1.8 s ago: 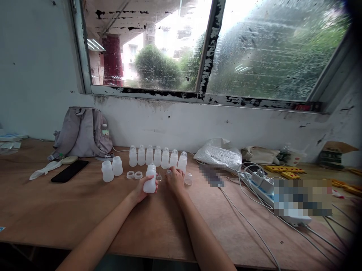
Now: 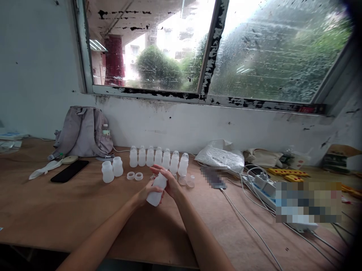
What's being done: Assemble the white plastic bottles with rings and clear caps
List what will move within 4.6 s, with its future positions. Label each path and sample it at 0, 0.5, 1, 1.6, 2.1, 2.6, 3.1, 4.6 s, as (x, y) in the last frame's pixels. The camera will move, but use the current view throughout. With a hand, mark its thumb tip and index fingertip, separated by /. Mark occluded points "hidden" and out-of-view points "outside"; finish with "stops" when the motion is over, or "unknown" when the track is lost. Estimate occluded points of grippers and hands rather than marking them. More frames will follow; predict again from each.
white plastic bottle: (156, 193) (155, 191) (152, 178) (129, 159) (127, 162) stops
white screw ring: (161, 179) (162, 177) (167, 171) (155, 185) (154, 189) (156, 187) (152, 187) (146, 180)
clear silicone nipple: hidden (165, 173) (171, 169) (158, 180) (155, 183) (157, 183) (156, 184) (166, 180)
left hand: (161, 188)/(164, 187) (162, 186)/(164, 185) (156, 177)/(153, 169) (133, 156)/(128, 151) (130, 160)/(125, 154) (151, 177)/(151, 170) (156, 191)/(156, 179) (148, 182)/(148, 181)
right hand: (161, 170)/(156, 167) (168, 167)/(166, 172) (172, 167)/(171, 166) (157, 176)/(156, 179) (152, 187)/(154, 184) (156, 182)/(157, 183) (158, 181)/(155, 180) (168, 180)/(166, 175)

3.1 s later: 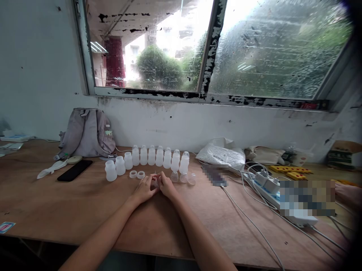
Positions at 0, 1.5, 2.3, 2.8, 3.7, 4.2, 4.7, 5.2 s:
white plastic bottle: (136, 157) (136, 157) (136, 157) (136, 157) (139, 157) (152, 177) (149, 179) (154, 184)
clear bottle cap: (135, 148) (135, 148) (135, 148) (135, 148) (138, 147) (166, 176) (161, 179) (165, 179)
white screw ring: (154, 184) (149, 178) (148, 175) stops
white screw ring: (135, 151) (135, 151) (135, 151) (135, 151) (139, 151) (161, 176) (158, 179) (161, 181)
clear silicone nipple: (158, 181) (168, 178) (168, 177) (168, 177) hidden hidden hidden hidden
left hand: (158, 188)/(158, 177) (150, 180)/(150, 179) (146, 178)/(147, 175) (146, 176)/(147, 172) (141, 149)/(139, 146) (165, 179)/(161, 167) (160, 182)/(159, 174) (160, 190)/(158, 183)
right hand: (159, 179)/(157, 178) (170, 178)/(168, 173) (169, 179)/(168, 174) (168, 178)/(169, 169) (168, 176)/(168, 168) (171, 169)/(167, 170) (162, 172)/(161, 178) (170, 171)/(165, 180)

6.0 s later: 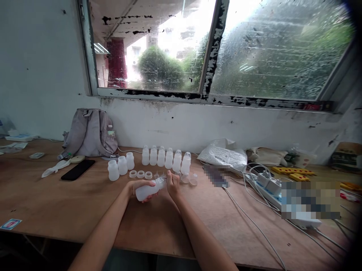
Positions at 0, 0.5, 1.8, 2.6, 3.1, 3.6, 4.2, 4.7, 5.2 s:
white plastic bottle: (146, 191) (133, 190) (140, 172) (162, 192) (153, 187) (154, 189) (154, 180) (144, 161) (140, 159)
clear bottle cap: (166, 179) (181, 176) (193, 187) stops
white screw ring: (158, 184) (146, 182) (142, 161) (168, 182) (162, 175) (165, 179) (168, 179) (168, 184) (168, 185)
clear silicone nipple: (163, 181) (151, 179) (142, 155) (156, 165) (165, 172) (169, 176) (172, 176) (169, 180) (169, 181)
left hand: (155, 184)/(156, 195) (143, 185)/(145, 191) (146, 166)/(148, 170) (172, 187)/(170, 186) (158, 175)/(165, 184) (158, 176)/(165, 187) (159, 180)/(155, 170) (148, 163)/(143, 158) (142, 157)/(139, 154)
right hand: (169, 171)/(169, 182) (183, 169)/(179, 178) (189, 172)/(193, 175) (167, 171)/(171, 177) (173, 169)/(173, 174) (171, 172)/(171, 171) (172, 173)/(173, 171) (167, 181)/(167, 178) (168, 183)/(168, 182)

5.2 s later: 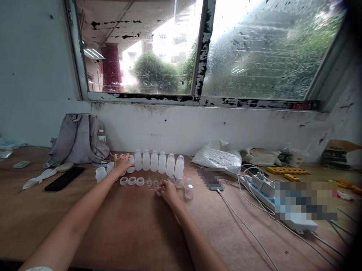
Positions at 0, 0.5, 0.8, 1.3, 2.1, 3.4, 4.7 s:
white screw ring: (160, 191) (160, 191) (160, 191) (155, 191) (134, 187) (120, 189) (120, 188)
left hand: (134, 162)/(130, 159) (133, 162)/(130, 155) (143, 166)/(141, 160) (160, 195)/(159, 184) (138, 189)/(136, 188) (123, 190)/(119, 184) (142, 155)/(139, 151)
right hand: (160, 189)/(160, 188) (162, 189)/(160, 189) (163, 189)/(160, 189) (161, 188)/(156, 187) (162, 189)/(162, 186) (164, 190)/(165, 188) (164, 182)/(165, 183)

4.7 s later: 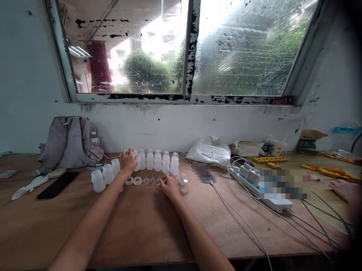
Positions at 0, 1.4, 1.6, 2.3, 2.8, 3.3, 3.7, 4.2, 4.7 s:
white plastic bottle: (135, 162) (155, 193) (152, 195) (145, 186) (149, 183) (156, 189) (155, 188) (154, 197) (149, 193)
clear bottle cap: (135, 153) (162, 176) (174, 166) (174, 183) (176, 187) stops
white screw ring: (135, 156) (159, 182) (157, 181) (144, 175) (152, 176) (159, 184) (158, 183) (159, 184) (155, 178)
clear silicone nipple: hidden hidden (160, 175) (144, 169) (153, 171) (156, 174) (159, 176) (162, 179) (159, 174)
left hand: (138, 155)/(134, 151) (160, 187)/(161, 188) (156, 184)/(161, 188) (147, 178)/(149, 180) (155, 184)/(152, 181) (162, 194)/(158, 185) (163, 192)/(159, 185) (159, 187)/(163, 192) (151, 181)/(160, 189)
right hand: (161, 179)/(162, 181) (168, 168)/(163, 171) (178, 165)/(176, 162) (173, 176)/(175, 175) (168, 173)/(170, 172) (157, 178)/(163, 182) (157, 176)/(165, 183) (157, 175)/(163, 181) (162, 171)/(162, 175)

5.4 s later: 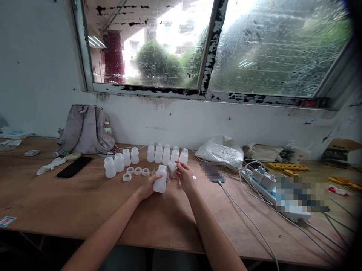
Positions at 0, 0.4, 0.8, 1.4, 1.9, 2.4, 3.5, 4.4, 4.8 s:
white plastic bottle: (160, 180) (157, 175) (157, 176) (144, 152) stops
white screw ring: (171, 166) (170, 168) (171, 168) (161, 182) (157, 187) (157, 184) (152, 182) (144, 180) (139, 178)
clear silicone nipple: (175, 165) (174, 166) (175, 167) (164, 178) (158, 182) (160, 180) (156, 179) (157, 179) (160, 178)
left hand: (162, 174)/(167, 176) (162, 176)/(159, 168) (161, 171)/(156, 162) (147, 147)/(145, 143) (145, 151)/(144, 148) (152, 161)/(153, 159) (155, 185)/(157, 176) (147, 183)/(147, 175) (141, 180)/(141, 172)
right hand: (178, 164)/(175, 162) (177, 164)/(174, 164) (176, 164)/(174, 164) (163, 175)/(161, 176) (155, 186)/(155, 182) (159, 179)/(159, 181) (159, 181)/(156, 177) (160, 180)/(158, 176) (163, 178)/(162, 175)

